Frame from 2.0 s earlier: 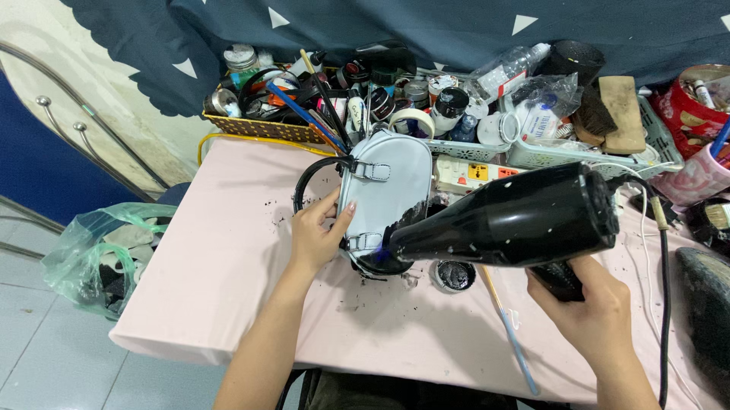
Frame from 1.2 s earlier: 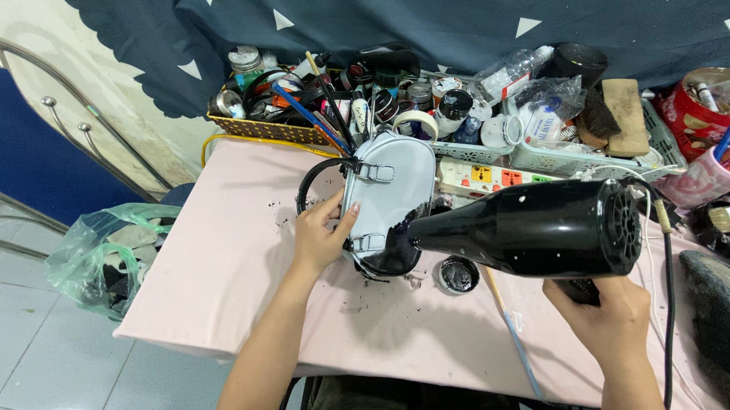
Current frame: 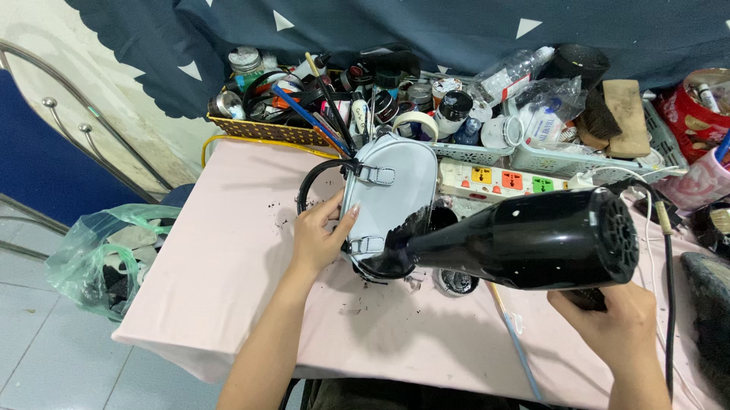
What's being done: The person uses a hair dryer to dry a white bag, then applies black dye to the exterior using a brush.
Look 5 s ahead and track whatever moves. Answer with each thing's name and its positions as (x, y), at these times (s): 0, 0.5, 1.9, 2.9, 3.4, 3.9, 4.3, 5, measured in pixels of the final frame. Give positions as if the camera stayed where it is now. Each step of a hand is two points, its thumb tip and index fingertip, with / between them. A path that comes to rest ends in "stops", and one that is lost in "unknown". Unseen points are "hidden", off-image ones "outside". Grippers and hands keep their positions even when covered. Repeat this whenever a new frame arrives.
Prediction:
black hair dryer: (545, 241) (568, 248) (539, 253) (588, 244) (587, 244) (591, 248) (570, 249) (583, 249)
right hand: (555, 288)/(574, 273) (561, 292)/(584, 275) (552, 294)/(576, 276) (574, 279)/(603, 265) (572, 280)/(604, 268) (573, 281)/(606, 268) (558, 278)/(591, 262) (567, 284)/(596, 272)

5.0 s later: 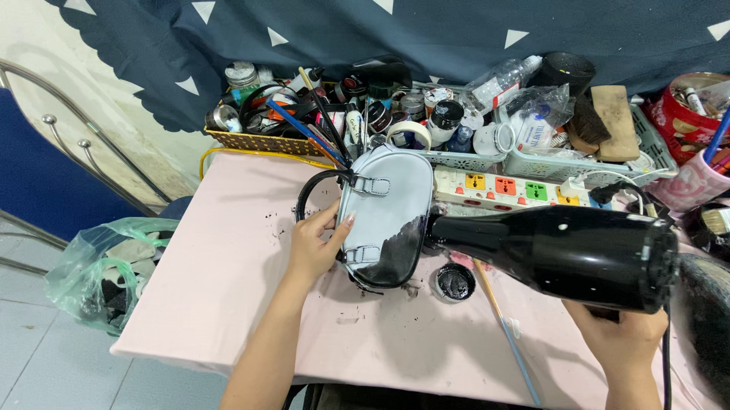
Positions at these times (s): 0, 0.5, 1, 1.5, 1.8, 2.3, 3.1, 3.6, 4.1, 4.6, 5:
black hair dryer: (576, 254) (588, 269) (587, 266) (611, 215) (584, 233) (577, 236) stops
paintbrush with light blue and wood handle: (501, 320) (501, 320) (501, 320) (501, 320) (501, 320) (501, 320) (585, 273) (552, 234) (505, 221) (585, 236) (545, 289)
left hand: (352, 220)/(344, 196) (337, 212)/(337, 196) (337, 215)/(339, 199) (338, 212)/(339, 197) (340, 216)/(334, 194) stops
right hand: (562, 288)/(590, 276) (565, 297)/(615, 274) (562, 291)/(610, 270) (588, 273)/(605, 277) (575, 277)/(581, 282) (505, 301)/(513, 280) (549, 261)/(552, 255) (497, 235)/(494, 230) (459, 231)/(463, 224) (529, 242)/(531, 246) (495, 290)/(500, 288)

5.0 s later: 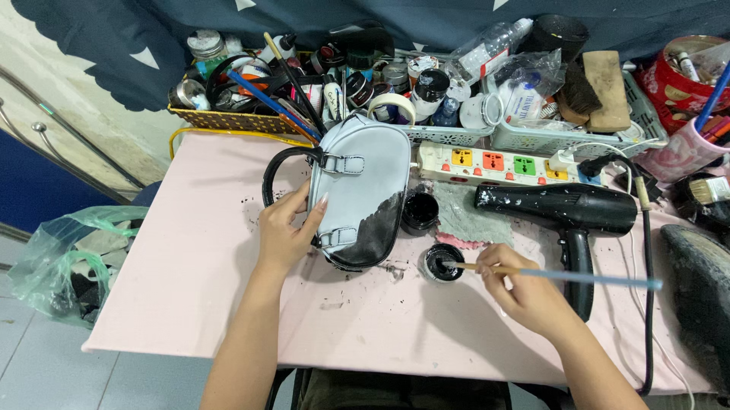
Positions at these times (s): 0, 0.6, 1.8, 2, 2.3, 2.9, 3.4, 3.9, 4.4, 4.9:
white handbag partly dyed black: (359, 194) (359, 193) (267, 233) stops
paintbrush with light blue and wood handle: (536, 272) (535, 278) (515, 243) (515, 238) (515, 241) (517, 269) (425, 202) (333, 167) (282, 179) (277, 189)
small clear cup of black dye: (443, 263) (443, 263) (443, 263) (443, 263) (444, 271) (419, 263) (373, 230) (350, 208) stops
long black paintbrush with tan tip: (295, 87) (295, 87) (295, 87) (295, 87) (295, 87) (295, 87) (295, 87) (295, 87) (295, 87) (373, 62)
left hand: (325, 202)/(315, 174) (323, 203)/(313, 176) (233, 243)/(200, 229) (312, 257)/(288, 233) (443, 310)/(422, 236) (427, 283)/(401, 227) (380, 252)/(347, 209) (373, 226)/(317, 186) (293, 178)/(293, 170) (294, 189)/(296, 179)
right hand: (484, 272)/(490, 269) (484, 273)/(490, 268) (475, 260)/(480, 255) (473, 257)/(479, 253) (478, 258)/(484, 256) (460, 271)/(464, 266) (397, 219)/(401, 214) (344, 206)/(350, 195) (336, 143)/(337, 124) (356, 109)/(368, 95)

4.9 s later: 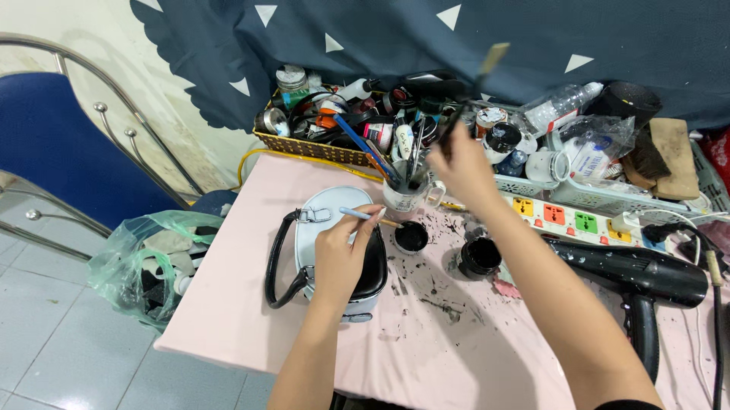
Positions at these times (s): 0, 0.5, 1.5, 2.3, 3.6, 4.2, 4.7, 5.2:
paintbrush with light blue and wood handle: (367, 216) (372, 221) (367, 221) (369, 221) (482, 210) (492, 230) (527, 257) (557, 275)
small clear cup of black dye: (411, 237) (411, 237) (411, 237) (411, 237) (412, 238) (423, 258) (446, 282) (470, 300)
long black paintbrush with tan tip: (462, 112) (481, 160) (479, 113) (456, 111) (422, 126) stops
left hand: (377, 218)/(377, 208) (377, 221)/(379, 211) (376, 221)/(376, 212) (377, 221)/(378, 213) (436, 285)/(393, 236) (433, 287)/(395, 233) (443, 312)/(418, 251) (472, 329)/(456, 259)
right hand: (432, 149)/(445, 138) (450, 188)/(460, 173) (445, 141)/(453, 137) (428, 145)/(443, 146) (467, 213)/(463, 224) (475, 234)/(473, 246) (494, 268)/(500, 272) (517, 287)/(520, 292)

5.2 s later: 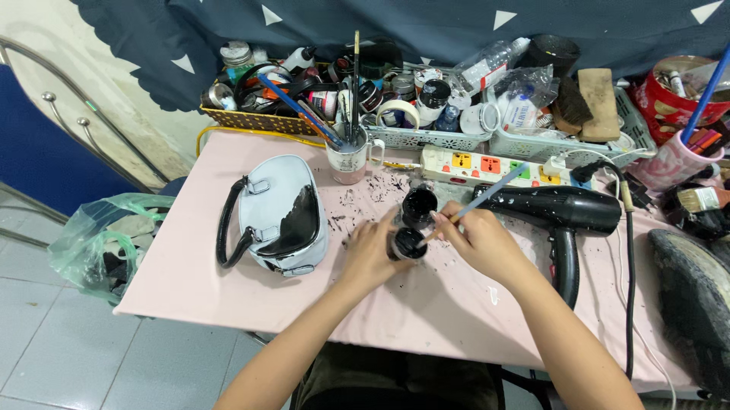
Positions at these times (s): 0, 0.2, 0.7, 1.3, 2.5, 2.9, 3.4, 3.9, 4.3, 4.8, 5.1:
paintbrush with light blue and wood handle: (471, 206) (495, 220) (527, 237) (524, 228) (530, 228) (535, 226) (535, 238) (537, 235) (532, 230) (540, 233) (538, 232)
small clear cup of black dye: (408, 244) (438, 257) (453, 252) (454, 251) stops
left hand: (412, 269)/(394, 208) (441, 280)/(430, 222) (452, 276)/(440, 216) stops
right hand: (437, 220)/(443, 226) (468, 232)/(473, 233) (490, 236)/(486, 239) (491, 227)/(494, 236) (496, 232)/(498, 243) (498, 227)/(501, 239) (495, 237)/(496, 241) (497, 232)/(500, 238) (496, 236)/(496, 243) (501, 226)/(510, 236) (501, 230)/(504, 239)

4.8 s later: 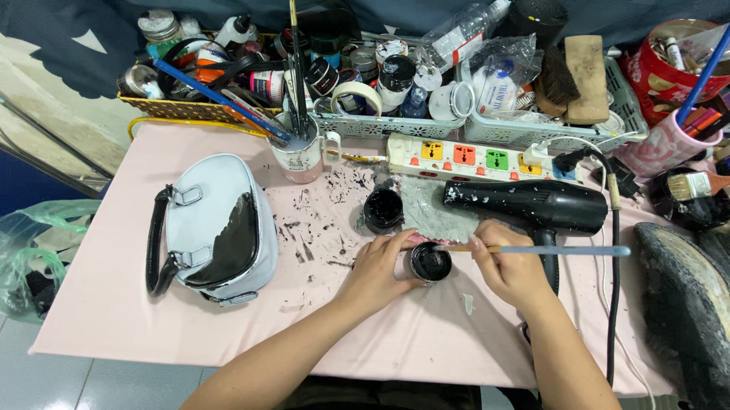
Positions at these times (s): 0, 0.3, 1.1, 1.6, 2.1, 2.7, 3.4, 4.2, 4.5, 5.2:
white handbag partly dyed black: (219, 228) (219, 228) (219, 228) (219, 228) (219, 228) (219, 228) (232, 227) (253, 236) (334, 218) (335, 210)
paintbrush with light blue and wood handle: (519, 249) (517, 248) (515, 255) (519, 257) (547, 232) (526, 267) (498, 248) (481, 207) (505, 213) (508, 232)
left hand: (423, 287)/(411, 228) (424, 288)/(412, 229) (424, 288)/(411, 229) (423, 287)/(412, 229) (424, 288)/(411, 230) (410, 285)/(402, 228) (168, 225)/(158, 224) (191, 238)/(189, 211) (285, 216)/(279, 179) (300, 208)/(294, 186)
right hand: (475, 240)/(486, 251) (475, 245)/(479, 255) (469, 245)/(481, 255) (474, 248)/(484, 257) (506, 220)/(501, 244) (477, 249)/(497, 265) (462, 245)/(472, 257) (444, 227)/(452, 236) (462, 223)/(468, 238) (463, 228)/(472, 249)

